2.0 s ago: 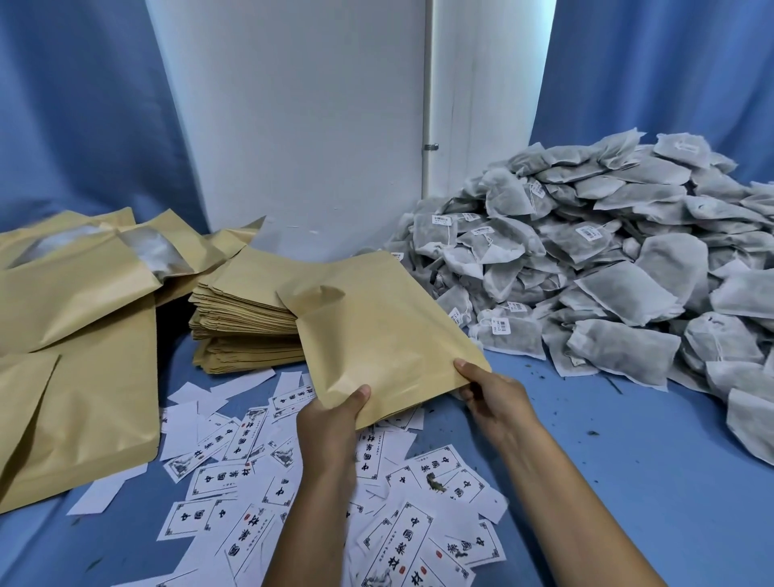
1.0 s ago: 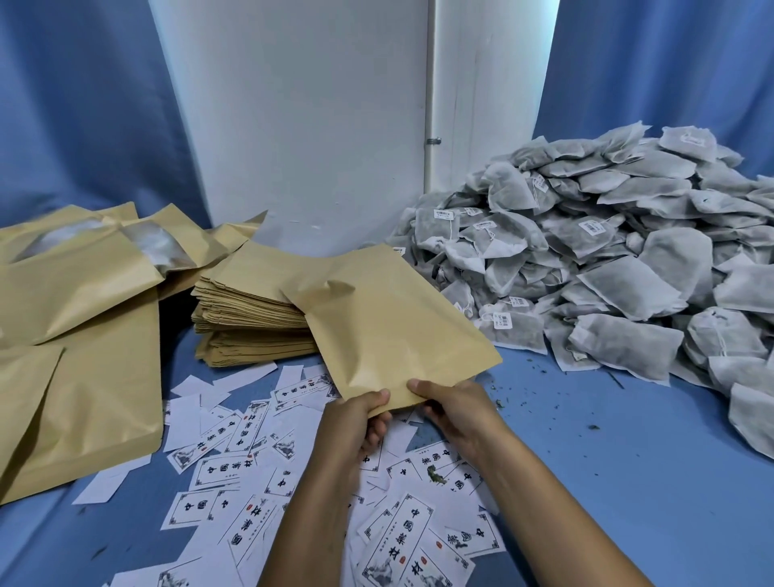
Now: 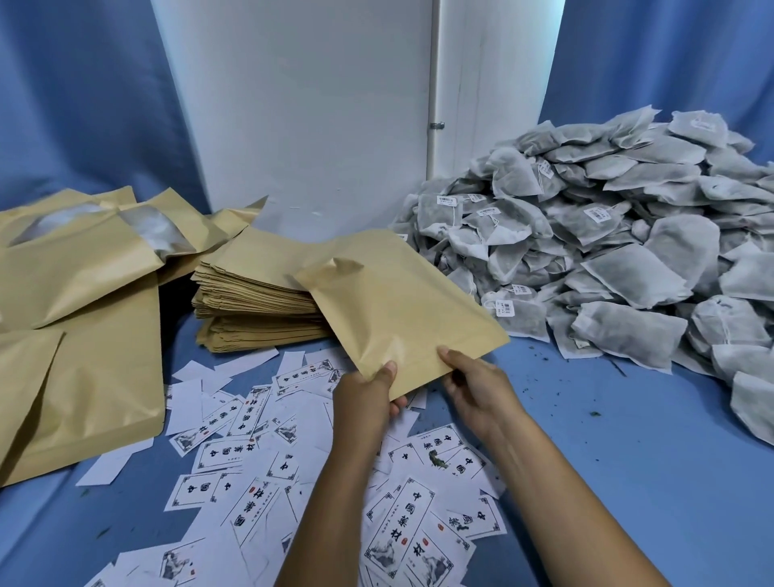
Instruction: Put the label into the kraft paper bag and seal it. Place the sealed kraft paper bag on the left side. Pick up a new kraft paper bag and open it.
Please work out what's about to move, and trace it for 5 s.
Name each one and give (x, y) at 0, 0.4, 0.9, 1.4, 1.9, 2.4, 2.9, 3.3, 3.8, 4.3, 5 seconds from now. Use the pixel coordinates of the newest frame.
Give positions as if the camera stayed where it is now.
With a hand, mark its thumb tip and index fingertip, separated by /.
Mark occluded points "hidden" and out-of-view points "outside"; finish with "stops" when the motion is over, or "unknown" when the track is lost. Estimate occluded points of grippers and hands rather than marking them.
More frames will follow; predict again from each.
kraft paper bag: (399, 309) (398, 313) (417, 309) (292, 265) (97, 237) (53, 251) stops
kraft paper bag: (260, 257) (260, 257) (260, 257) (260, 257) (260, 257) (256, 259) (191, 282) (294, 285) (365, 408) (352, 414) (344, 406)
left hand: (389, 362)/(394, 375) (389, 366)/(394, 377) (383, 375)/(386, 373) (176, 346)/(188, 329) (41, 253)/(23, 245) (110, 305)/(112, 299) (212, 291)/(213, 294) (407, 309)/(385, 272) (485, 383)/(453, 389) (456, 381)/(446, 404) (440, 359)/(438, 389)
right hand: (438, 352)/(445, 349) (473, 339)/(481, 343) (497, 335)/(493, 332) (340, 300)/(335, 300) (198, 279)/(198, 265) (265, 320)/(294, 294) (282, 354)/(264, 332) (389, 266)/(364, 275) (458, 366)/(435, 377) (454, 375)/(445, 383) (442, 363)/(436, 369)

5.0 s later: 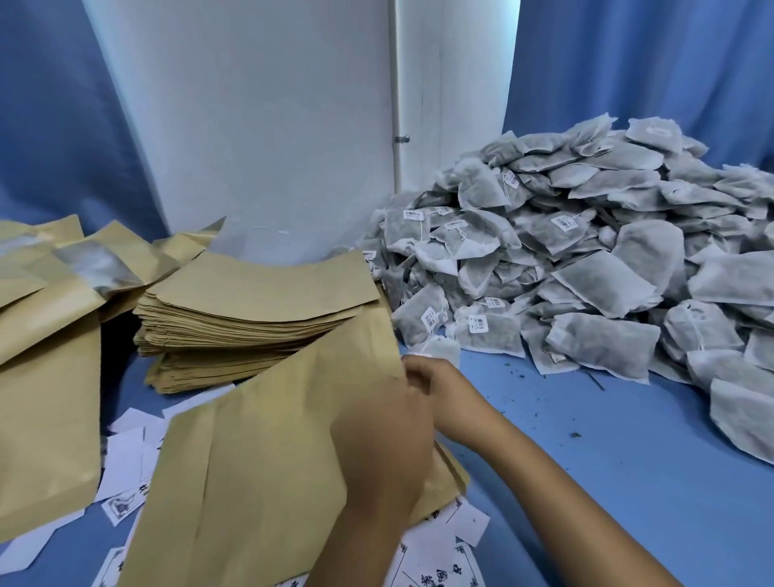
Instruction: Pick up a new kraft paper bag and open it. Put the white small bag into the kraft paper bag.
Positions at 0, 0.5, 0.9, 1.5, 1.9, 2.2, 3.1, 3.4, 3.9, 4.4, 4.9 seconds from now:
kraft paper bag: (284, 466) (322, 443) (273, 479) (264, 466) (264, 443) (259, 450) (286, 429) (265, 429) (281, 412) (274, 416) (258, 431)
bunch of small white sachets: (469, 329) (469, 329) (469, 329) (460, 336) (452, 324) (446, 331) hidden hidden hidden hidden hidden
bunch of small white sachets: hidden hidden hidden (441, 270) (441, 270) (441, 270) (441, 270) (441, 270) (435, 283) (438, 270) (479, 361)
left hand: (404, 392)/(402, 426) (433, 397)/(425, 431) (415, 384)/(414, 417) (366, 372)/(365, 410) (369, 372)/(369, 409) (370, 372)/(368, 408) (385, 371)/(387, 410) (360, 362)/(359, 403) (372, 366)/(364, 409) (369, 362)/(358, 406) (362, 366)/(359, 406)
right hand: (410, 392)/(402, 400) (401, 422)/(424, 410) (399, 385)/(398, 426) (435, 353)/(426, 349) (461, 344)/(487, 331) (455, 356)/(467, 316) (388, 394)/(381, 394) (426, 325)/(405, 323) (426, 318)/(426, 303) (436, 274)/(447, 268) (475, 346)/(471, 328)

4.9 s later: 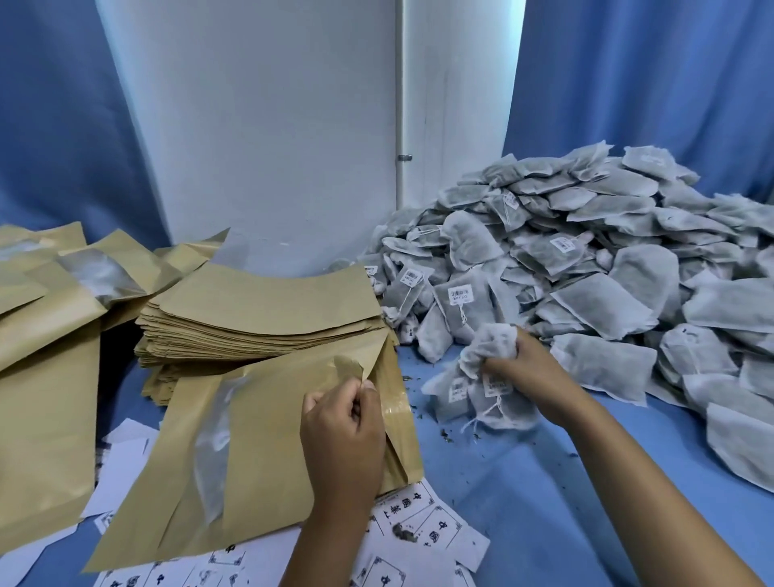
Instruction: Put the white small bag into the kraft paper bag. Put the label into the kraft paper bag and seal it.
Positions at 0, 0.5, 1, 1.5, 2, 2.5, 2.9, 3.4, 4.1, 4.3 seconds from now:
kraft paper bag: (266, 448) (269, 447) (289, 447) (308, 452) (244, 462) (245, 460) (303, 453) (283, 450) (386, 381) (419, 352)
white printed paper label: hidden hidden hidden hidden (405, 504) (438, 427) hidden hidden hidden hidden
left hand: (366, 383)/(364, 424) (369, 382)/(366, 427) (402, 392)/(397, 432) (409, 389)/(394, 432) (342, 377)/(341, 418) (342, 377)/(344, 421) (421, 400)/(416, 436) (396, 391)/(398, 432) (377, 387)/(353, 372) (404, 383)/(346, 363)
right hand: (477, 364)/(473, 347) (488, 381)/(487, 364) (387, 412)/(388, 428) (386, 450)/(385, 465) (428, 503)/(420, 473) (444, 413)/(452, 411) (392, 426)/(393, 437) (419, 358)/(400, 385) (465, 340)/(442, 327) (497, 328)/(461, 317)

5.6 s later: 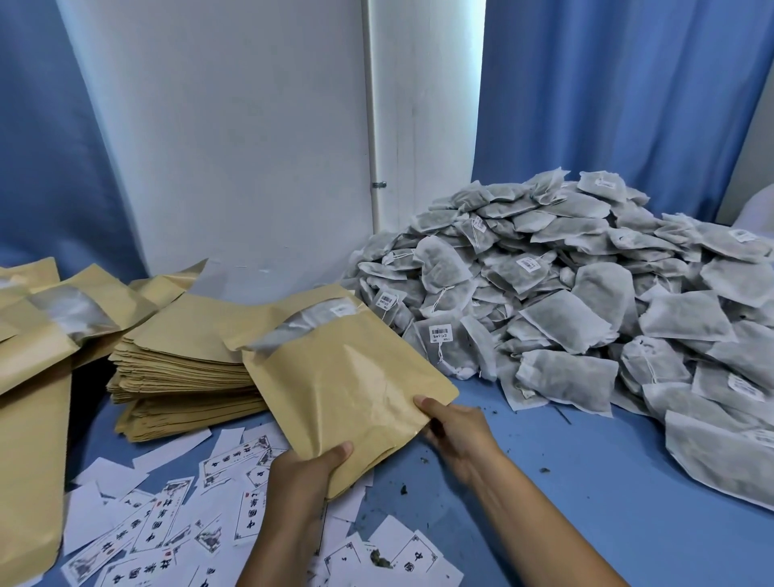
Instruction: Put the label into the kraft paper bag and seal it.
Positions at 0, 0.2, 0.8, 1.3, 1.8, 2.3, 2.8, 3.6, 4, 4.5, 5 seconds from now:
kraft paper bag: (345, 381) (347, 386) (338, 378) (339, 383) (336, 381) (335, 379) (346, 382) (362, 388) (376, 387) (373, 381) (290, 333)
left hand: (349, 444)/(333, 449) (353, 457)/(338, 447) (370, 457)/(362, 465) (372, 465)/(365, 450) (374, 449)/(372, 443) (372, 451)/(364, 448) (381, 457)/(366, 467) (391, 466)/(362, 468) (399, 475)/(377, 476) (381, 448)/(380, 436) (237, 409)/(232, 390)
right hand: (415, 402)/(419, 408) (417, 398)/(426, 405) (401, 407)/(404, 411) (378, 443)/(379, 428) (372, 442)/(373, 439) (383, 421)/(385, 420) (406, 400)/(405, 405) (440, 381)/(440, 389) (467, 372)/(474, 391) (446, 390)/(441, 376) (345, 370)/(347, 343)

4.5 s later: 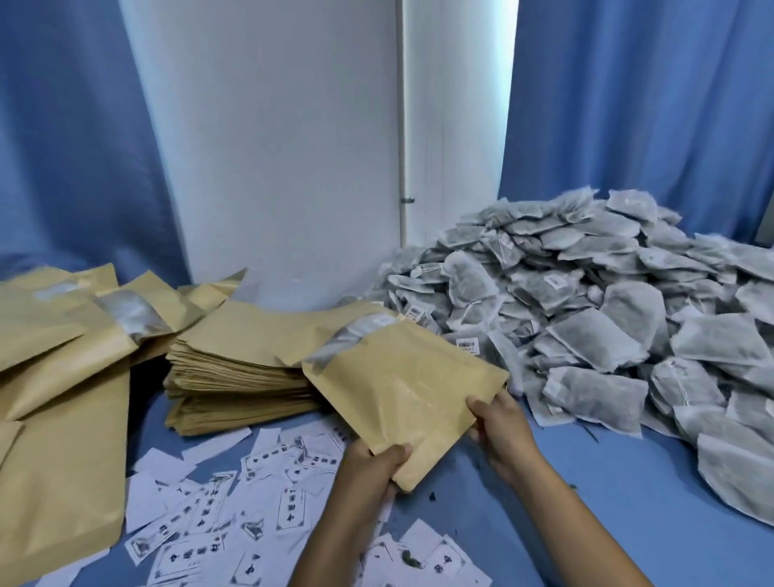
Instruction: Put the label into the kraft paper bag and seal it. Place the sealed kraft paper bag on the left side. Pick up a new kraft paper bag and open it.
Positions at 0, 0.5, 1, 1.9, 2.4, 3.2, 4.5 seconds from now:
kraft paper bag: (399, 387) (328, 337) (127, 304) (100, 285) stops
kraft paper bag: (248, 333) (248, 333) (248, 333) (295, 342) (275, 354) (310, 500) (306, 502)
left hand: (410, 451)/(408, 440) (280, 406)/(277, 388) outside (114, 392)/(150, 397) (344, 372)/(322, 345) (448, 447)/(408, 467) (426, 453)/(409, 470)
right hand: (472, 399)/(468, 385) (379, 375)/(381, 350) (111, 347)/(126, 316) (230, 387)/(220, 377) (333, 343)/(297, 361) (425, 437)/(420, 455) (419, 440)/(409, 458)

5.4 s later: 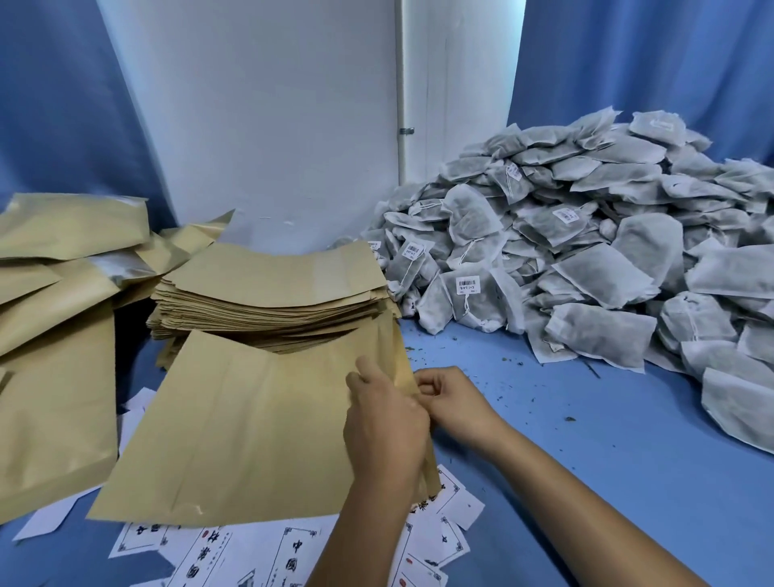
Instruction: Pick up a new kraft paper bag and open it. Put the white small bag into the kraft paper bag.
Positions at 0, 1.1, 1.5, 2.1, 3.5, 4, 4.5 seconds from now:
kraft paper bag: (266, 430) (293, 417) (291, 415) (332, 401) (319, 401) (316, 397) (322, 399)
bunch of small white sachets: (601, 334) (601, 334) (601, 334) (610, 332) (530, 335) (511, 353) (492, 335)
left hand: (394, 395)/(376, 371) (425, 401)/(448, 383) (423, 346)/(417, 321) (445, 363)/(452, 347) (434, 355)/(440, 341) (427, 352)/(433, 338) (426, 351)/(432, 340)

